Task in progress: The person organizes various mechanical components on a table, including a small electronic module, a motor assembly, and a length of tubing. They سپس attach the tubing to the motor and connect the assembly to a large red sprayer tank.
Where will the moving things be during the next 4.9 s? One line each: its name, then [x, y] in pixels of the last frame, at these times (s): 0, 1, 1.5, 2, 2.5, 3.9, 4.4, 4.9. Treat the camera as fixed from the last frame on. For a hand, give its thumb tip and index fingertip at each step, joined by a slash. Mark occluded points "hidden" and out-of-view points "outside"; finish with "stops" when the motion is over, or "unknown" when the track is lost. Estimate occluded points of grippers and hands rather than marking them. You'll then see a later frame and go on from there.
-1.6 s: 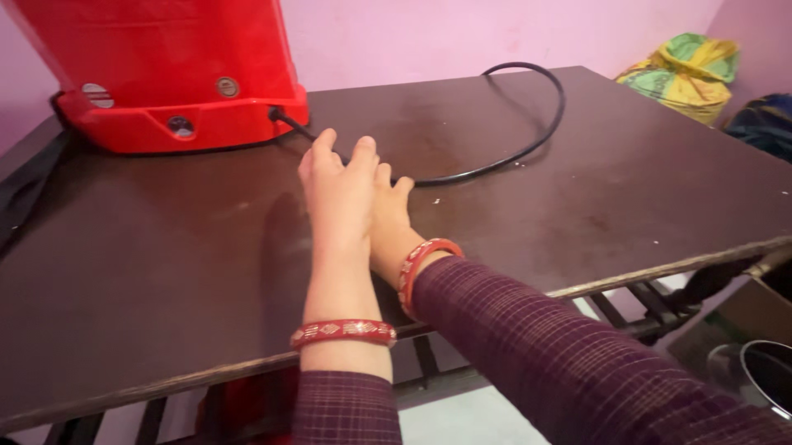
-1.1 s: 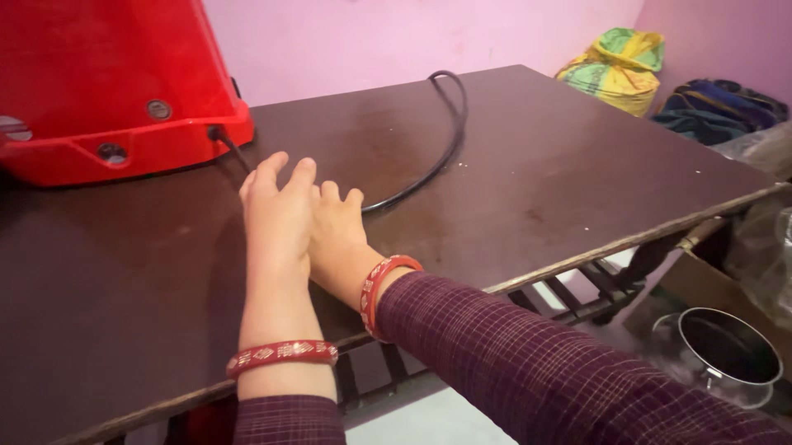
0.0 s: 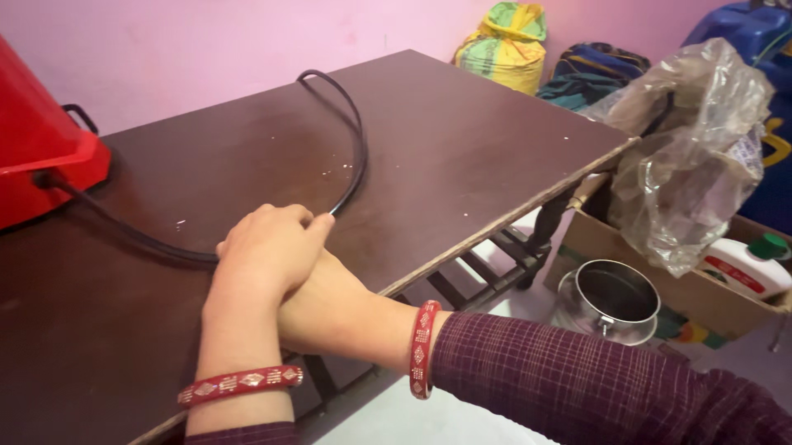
black sprayer hose: [337, 210] [368, 209] [341, 211] [353, 182] [319, 167] [332, 130] [378, 155] [440, 92]
spray wand with black trigger handle and red nozzle: hidden [262, 89] [262, 89] [262, 89] [262, 89] [107, 44] [143, 54] [294, 22]
left hand: [324, 218]/[310, 223] [365, 221]/[339, 258] [345, 172]/[317, 166] [346, 176]/[323, 167] [340, 151]/[333, 146] [175, 46]/[234, 46] [382, 86]/[353, 21] [461, 138]/[468, 62]
right hand: [233, 304]/[227, 278] [363, 178]/[354, 181] [338, 221]/[340, 207] [339, 183]/[351, 190] [318, 136]/[320, 149] [313, 124]/[303, 110] [387, 38]/[351, 87] [362, 1]/outside

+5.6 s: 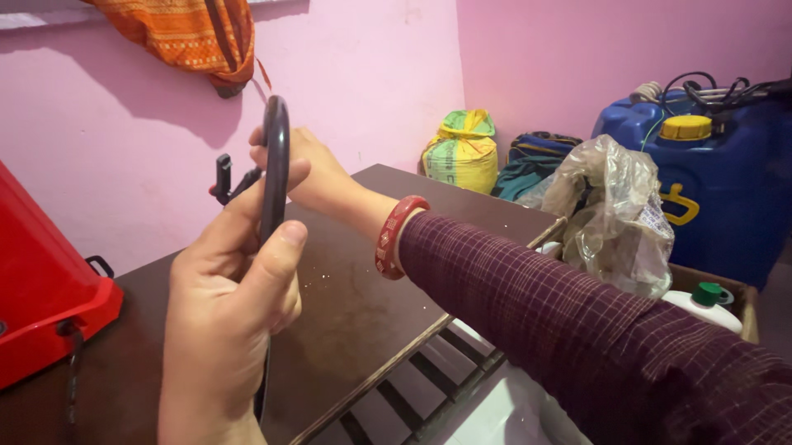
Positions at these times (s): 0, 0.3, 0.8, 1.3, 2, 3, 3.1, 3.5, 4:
black sprayer hose: [273, 198] [184, 178] [31, 266] [121, 248] outside outside outside [42, 375] [12, 409]
spray wand with black trigger handle and red nozzle: [235, 192] [244, 196] [225, 242] [198, 231] [142, 261] [138, 237] [140, 234] [129, 248] [177, 239]
left hand: [296, 232]/[296, 170] [212, 192]/[207, 158] [104, 228]/[82, 216] [202, 229]/[211, 241] [1, 241]/[98, 258] outside outside [40, 265]/[47, 244] outside/[26, 293]
right hand: [252, 156]/[254, 138] [261, 142]/[269, 145] [172, 185]/[205, 210] [162, 114]/[177, 166] [184, 251]/[103, 232] [141, 248]/[114, 199] [143, 248]/[113, 195] [124, 263]/[86, 225] [113, 278]/[83, 250]

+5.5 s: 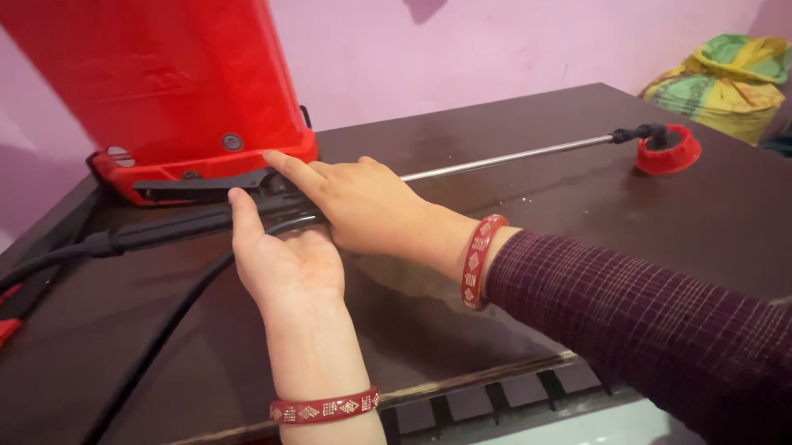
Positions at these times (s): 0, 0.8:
black sprayer hose: [204, 282] outside
spray wand with black trigger handle and red nozzle: [371, 185] [154, 139]
left hand: [232, 197]/[265, 173] [40, 104]/[72, 100]
right hand: [319, 220]/[272, 147] [154, 173]/[85, 75]

